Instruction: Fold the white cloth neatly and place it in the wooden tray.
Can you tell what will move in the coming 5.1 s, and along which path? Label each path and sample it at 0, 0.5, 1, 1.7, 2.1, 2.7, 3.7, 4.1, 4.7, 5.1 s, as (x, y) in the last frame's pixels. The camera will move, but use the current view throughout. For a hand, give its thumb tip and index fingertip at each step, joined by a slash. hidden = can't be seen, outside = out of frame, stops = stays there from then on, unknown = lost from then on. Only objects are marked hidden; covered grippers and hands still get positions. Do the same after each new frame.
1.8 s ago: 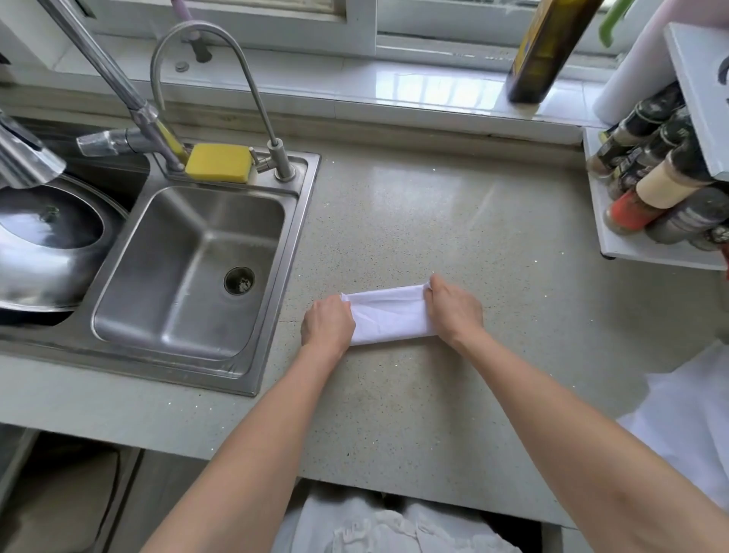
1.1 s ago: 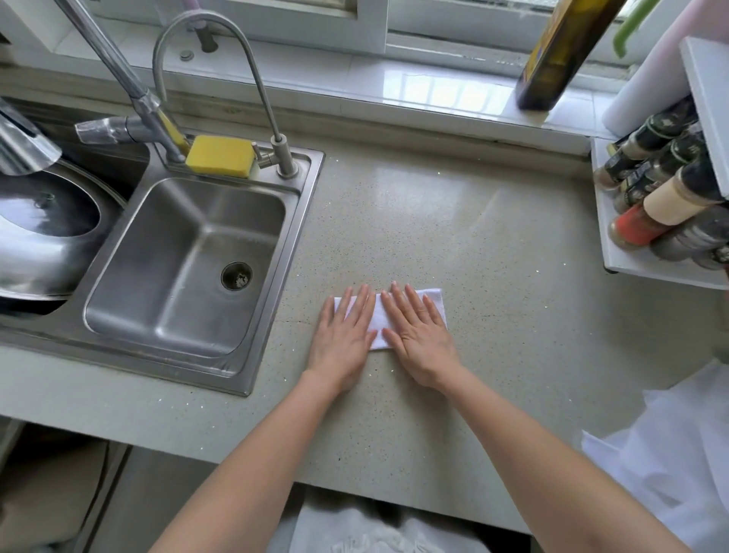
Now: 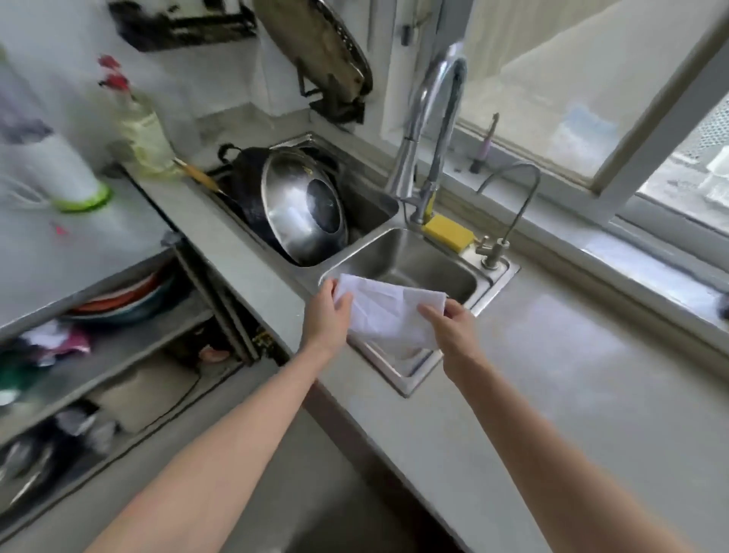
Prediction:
white cloth: (387, 310) outside outside outside outside outside hidden hidden hidden hidden
left hand: (346, 292)/(346, 294) outside outside outside outside (28, 342)/(44, 347) outside outside outside outside
right hand: (419, 310)/(418, 308) outside outside outside outside (103, 362)/(104, 367) outside outside unknown

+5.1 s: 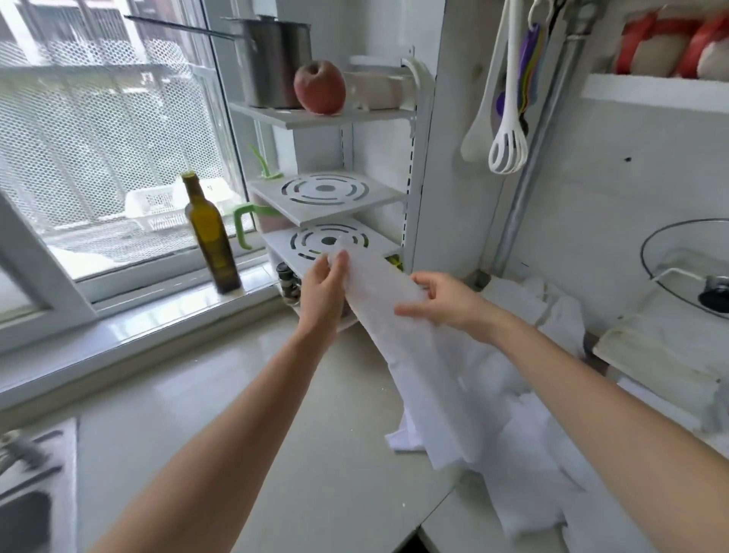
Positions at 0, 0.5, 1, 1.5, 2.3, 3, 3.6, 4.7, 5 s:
white cloth: (416, 353) (212, 437) (175, 450) (184, 407) (239, 509) (251, 496) (246, 496) (249, 486) (244, 486)
left hand: (348, 253)/(354, 264) (159, 390)/(163, 410) (73, 400)/(55, 403) (109, 517)/(57, 535) outside (144, 531)/(139, 543) (139, 501)/(143, 499) (142, 489)/(137, 479) (222, 503)/(216, 471)
right hand: (394, 309)/(398, 302) (258, 409)/(263, 400) (208, 372)/(217, 369) (265, 399)/(246, 407) (285, 451)/(284, 447) (269, 435)/(268, 442) (272, 425)/(268, 429) (237, 496)/(236, 465) (239, 504)/(240, 471)

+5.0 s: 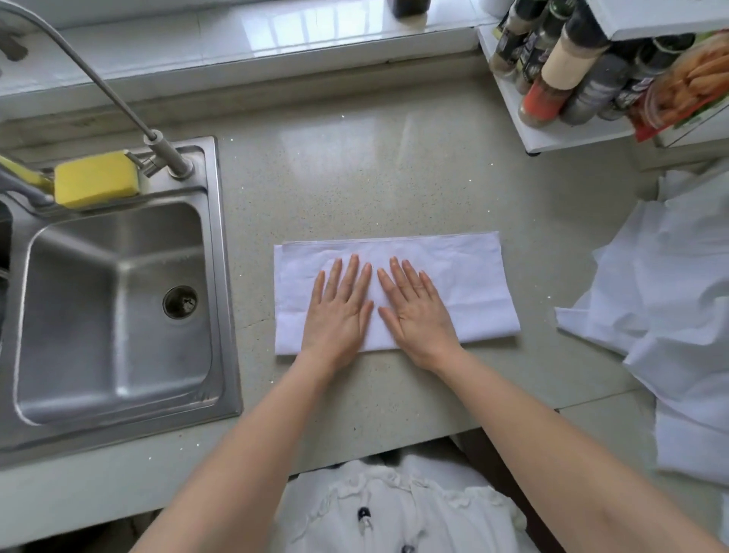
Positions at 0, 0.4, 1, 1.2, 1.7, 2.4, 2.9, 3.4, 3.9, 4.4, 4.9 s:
white cloth: (394, 293) (393, 294) (398, 294) (419, 293) (395, 289) (370, 293) (374, 298) (379, 304) (376, 329) (372, 329) (356, 299)
left hand: (370, 299)/(365, 262) (380, 301)/(360, 259) (392, 346)/(396, 250) (412, 354)/(419, 251) (343, 242)/(351, 255) (319, 305)/(319, 321) (316, 306)/(313, 325) (317, 319)/(316, 325) (320, 306)/(315, 302) (305, 322)/(302, 325) (306, 298)/(284, 291)
right hand: (383, 305)/(385, 272) (488, 279)/(513, 250) (486, 278)/(499, 290) (516, 278)/(520, 284) (420, 252)/(422, 237) (363, 262)/(363, 253) (432, 243)/(419, 237) (438, 252)/(428, 246) (391, 299)/(385, 279) (371, 324)/(352, 295) (357, 300)/(364, 256)

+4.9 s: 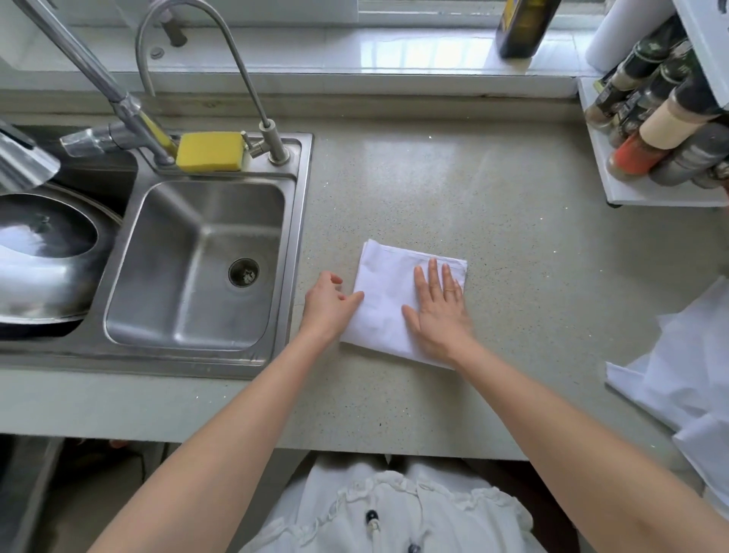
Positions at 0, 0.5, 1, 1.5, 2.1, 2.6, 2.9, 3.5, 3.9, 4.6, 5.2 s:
white cloth: (404, 302) (405, 300) (403, 301) (406, 305) (403, 305) (402, 304) (405, 286) (402, 278) stops
left hand: (360, 290)/(340, 279) (357, 300)/(344, 293) (338, 311)/(338, 284) (395, 290)/(386, 253) (388, 289)/(360, 251) (372, 354)/(386, 305) (376, 310)/(378, 307) (362, 251)/(354, 267) (354, 252)/(350, 265) (356, 246)/(352, 257) (379, 260)/(380, 229)
right hand: (405, 303)/(420, 264) (396, 305)/(416, 264) (396, 305)/(413, 264) (407, 297)/(424, 275) (404, 345)/(406, 303) (438, 354)/(419, 329) (427, 308)/(425, 317) (442, 257)/(448, 261) (454, 260)/(446, 253) (451, 255)/(457, 242) (398, 272)/(404, 241)

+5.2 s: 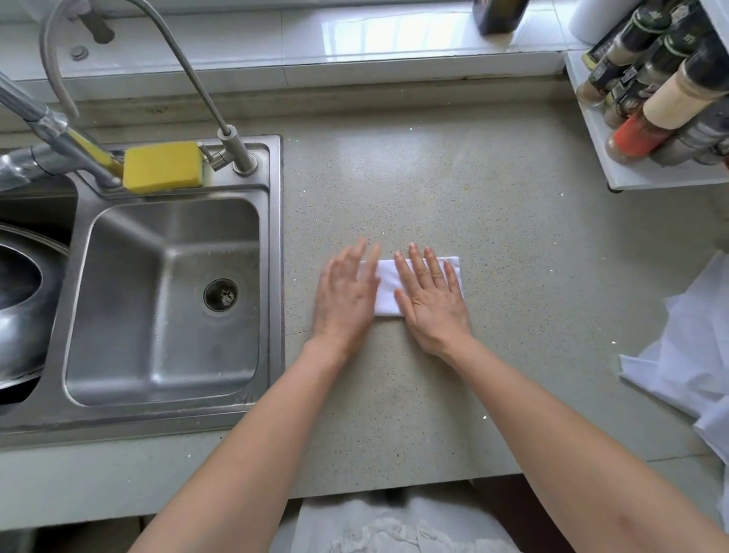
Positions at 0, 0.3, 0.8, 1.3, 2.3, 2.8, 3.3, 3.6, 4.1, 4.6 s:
white cloth: (401, 286) (395, 290) (405, 294) (152, 460) outside outside outside outside hidden hidden
left hand: (376, 276)/(373, 242) (368, 290)/(356, 250) (363, 291)/(356, 285) (79, 524)/(89, 509) outside outside outside outside outside outside
right hand: (399, 288)/(400, 251) (424, 291)/(433, 252) (451, 275)/(451, 278) (180, 416)/(193, 413) outside outside outside outside outside outside

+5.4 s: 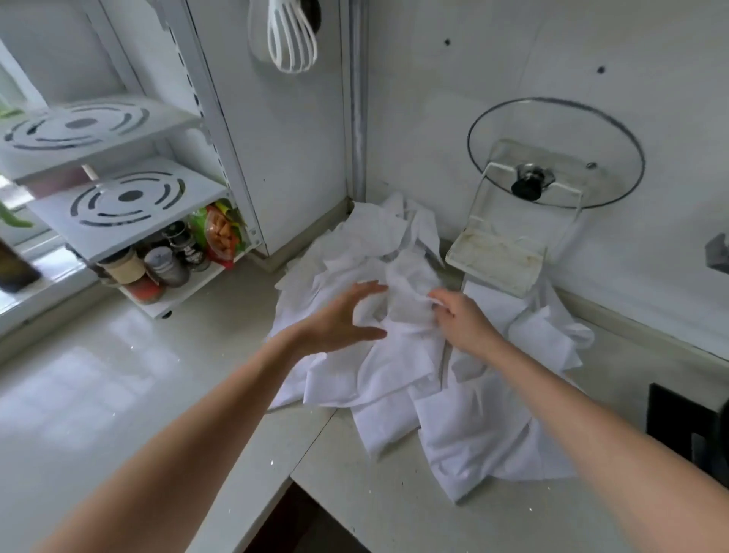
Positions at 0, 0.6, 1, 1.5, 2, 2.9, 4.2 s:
white cloth: (393, 336) (452, 301) (348, 334) (115, 457) outside outside (86, 519)
left hand: (386, 332)/(388, 284) (449, 225)/(458, 214) (317, 199)/(337, 207) (18, 440)/outside outside outside outside
right hand: (439, 306)/(432, 315) (447, 124)/(454, 156) (355, 190)/(352, 170) (86, 354)/(112, 340) outside/(0, 376) (162, 445)/(144, 458) (121, 415)/(123, 423)

